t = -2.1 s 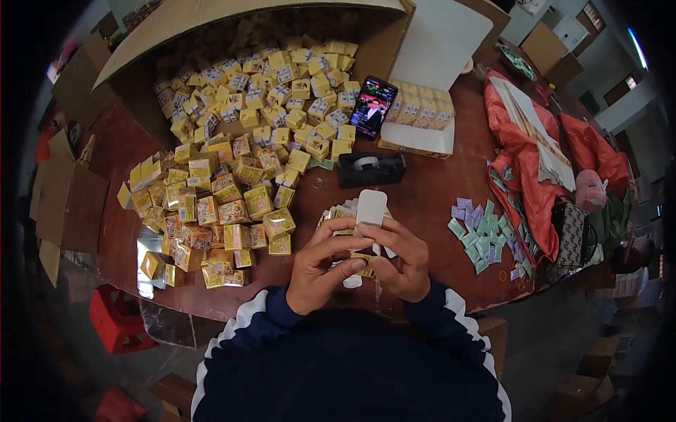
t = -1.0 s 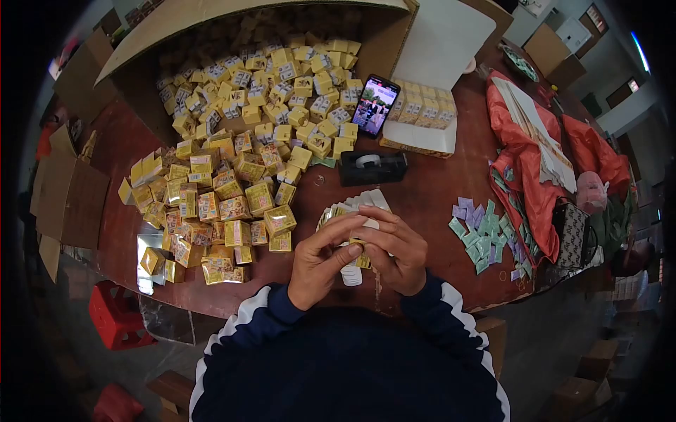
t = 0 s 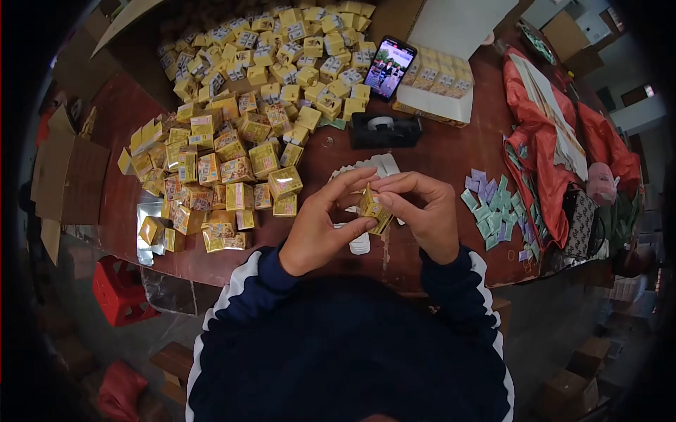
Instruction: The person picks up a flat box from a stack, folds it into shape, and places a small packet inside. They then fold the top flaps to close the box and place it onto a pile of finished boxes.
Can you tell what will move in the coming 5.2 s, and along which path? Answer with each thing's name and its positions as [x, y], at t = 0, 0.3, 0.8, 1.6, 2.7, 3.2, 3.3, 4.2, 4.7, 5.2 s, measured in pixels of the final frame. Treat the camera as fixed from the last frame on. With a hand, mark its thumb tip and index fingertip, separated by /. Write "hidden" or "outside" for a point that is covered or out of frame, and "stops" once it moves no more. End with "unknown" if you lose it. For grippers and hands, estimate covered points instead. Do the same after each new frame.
small yellow printed box: [375, 208] [377, 209] [378, 213] [185, 135] stops
small yellow printed box: hidden hidden hidden [388, 190] [394, 186] [392, 209] [393, 215] [398, 210] [386, 218] [387, 222]
left hand: [374, 224]/[373, 170] [376, 224]/[377, 176] [374, 220]/[381, 193] [262, 146]/[251, 119] [391, 198]/[399, 189] [389, 211]/[403, 184] [388, 213]/[398, 177] [391, 227]/[395, 189] [382, 223]/[395, 205] [383, 224]/[394, 213]
right hand: [383, 198]/[379, 189] [385, 200]/[381, 192] [387, 207]/[387, 198] [439, 189]/[432, 179] [405, 200]/[405, 196] [402, 218]/[408, 203] [397, 234]/[400, 217] [391, 233]/[396, 182] [394, 221]/[392, 195] [395, 222]/[391, 202]

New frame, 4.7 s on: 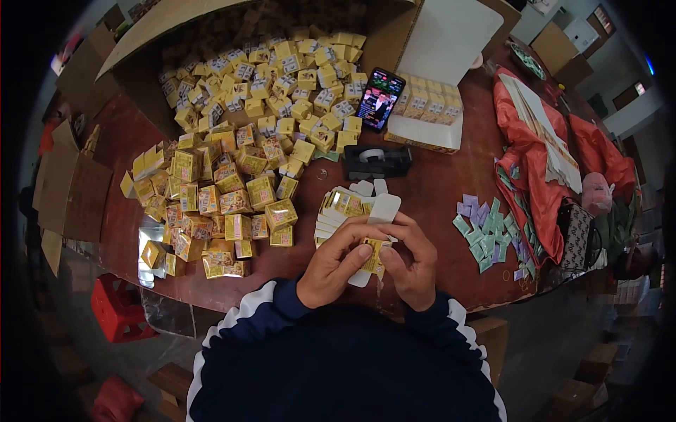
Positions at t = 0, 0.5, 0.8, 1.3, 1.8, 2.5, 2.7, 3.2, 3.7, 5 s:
small yellow printed box: [374, 249] [375, 252] [379, 244] [380, 245] [378, 246] [380, 248] [379, 247] [376, 248] [386, 250] [366, 231]
left hand: [371, 253]/[383, 236] [371, 254]/[382, 243] [374, 247]/[371, 213] [373, 247]/[363, 211] [374, 251]/[362, 214] [377, 256]/[367, 219] [374, 251]/[365, 217] [372, 248]/[373, 226] [391, 267]/[388, 208] [362, 253]/[359, 210]
right hand: [383, 251]/[380, 226] [384, 252]/[380, 232] [387, 243]/[386, 227] [384, 249]/[387, 233] [385, 231]/[382, 224] [392, 223]/[390, 223] [389, 230]/[384, 228] [384, 243]/[384, 232] [397, 265]/[391, 237] [446, 196]/[446, 187]

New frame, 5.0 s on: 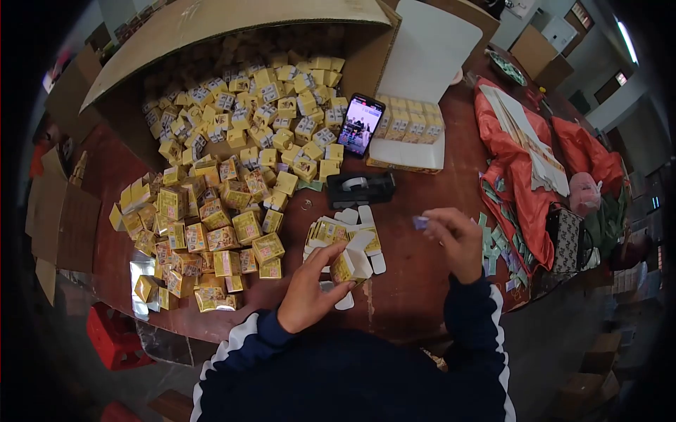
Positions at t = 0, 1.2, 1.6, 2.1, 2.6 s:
small yellow printed box: [352, 264] [350, 245] [361, 269] [361, 286] [356, 283]
small purple packet: [420, 223] [350, 242] [360, 265] hidden hidden
left hand: [349, 283]/[344, 243] [347, 269]/[340, 227] [353, 293]/[353, 252] [355, 299]/[360, 277] [351, 292]/[343, 259]
right hand: [430, 222]/[429, 213] [402, 235]/[394, 209] [356, 296]/[364, 238] [360, 294]/[362, 266] [358, 292]/[355, 275]

